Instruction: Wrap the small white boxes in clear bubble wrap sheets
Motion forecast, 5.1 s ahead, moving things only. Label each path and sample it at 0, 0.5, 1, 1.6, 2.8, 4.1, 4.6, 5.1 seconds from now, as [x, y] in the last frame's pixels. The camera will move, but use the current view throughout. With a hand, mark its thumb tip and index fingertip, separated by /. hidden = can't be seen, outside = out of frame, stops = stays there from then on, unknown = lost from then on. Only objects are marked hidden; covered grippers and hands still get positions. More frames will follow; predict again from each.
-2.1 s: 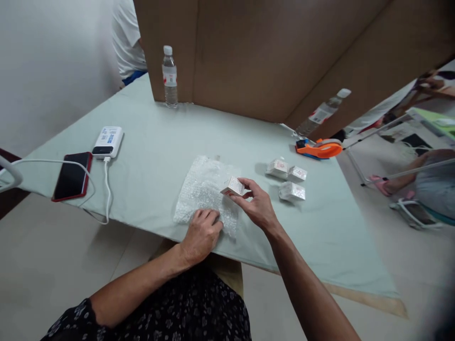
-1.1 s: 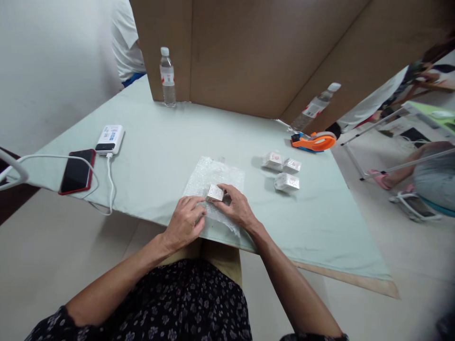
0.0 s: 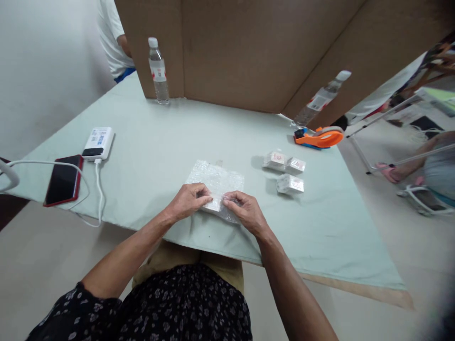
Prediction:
small white box: [214, 203] [208, 200] [199, 199] [199, 200] [213, 205] [212, 203] stops
clear bubble wrap sheet: [215, 189] [215, 185] [212, 185] [214, 186] [228, 196] [212, 190] [214, 185] [213, 189]
left hand: [211, 198]/[208, 199] [201, 197]/[203, 191] [188, 192]/[180, 183] [195, 195]/[190, 192] [209, 203]/[215, 201] [210, 207]/[212, 188] [215, 203]/[214, 191] [212, 207]/[216, 188]
right hand: [225, 201]/[225, 201] [213, 209]/[208, 204] [205, 207]/[205, 200] [204, 207]/[206, 202] [243, 212]/[248, 204] [216, 203]/[211, 186] [224, 204]/[209, 184] [227, 185]/[215, 173]

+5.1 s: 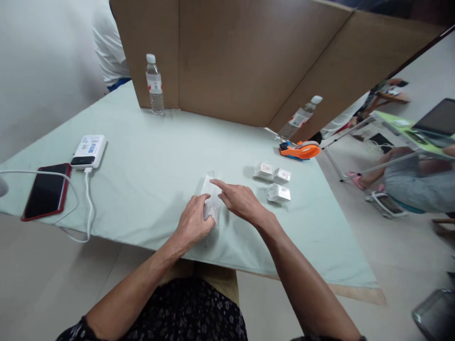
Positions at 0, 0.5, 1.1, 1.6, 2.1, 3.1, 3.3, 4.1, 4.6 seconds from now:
small white box: [210, 209] [211, 215] [210, 215] [209, 224] [209, 202] [205, 209] [205, 211] [207, 207] [205, 204]
clear bubble wrap sheet: [210, 199] [211, 200] [213, 203] [208, 225] [209, 200] [205, 207] [205, 210] [207, 202] [204, 203]
left hand: [208, 217]/[211, 197] [208, 217]/[215, 206] [207, 217]/[210, 203] [202, 217]/[209, 210] [211, 199]/[213, 189] [208, 203]/[207, 189] [208, 194]/[207, 198] [205, 205]/[204, 183] [204, 197]/[202, 183]
right hand: [222, 194]/[210, 182] [225, 187]/[225, 185] [215, 194]/[216, 198] [212, 230]/[206, 222] [213, 190]/[214, 192] [209, 211]/[210, 196] [208, 211]/[206, 200] [207, 187]/[208, 189] [208, 196]/[203, 198]

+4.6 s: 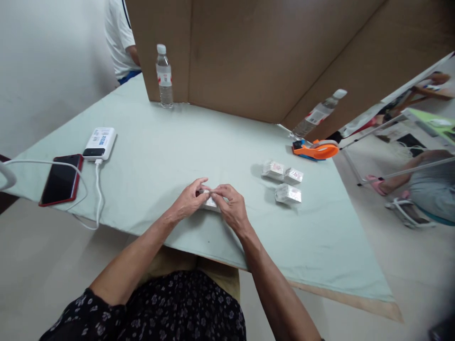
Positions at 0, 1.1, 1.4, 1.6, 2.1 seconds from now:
right hand: [213, 193]/[208, 194] [214, 210]/[215, 193] [210, 204]/[206, 194] [210, 205]/[210, 195] [212, 208]/[212, 192]

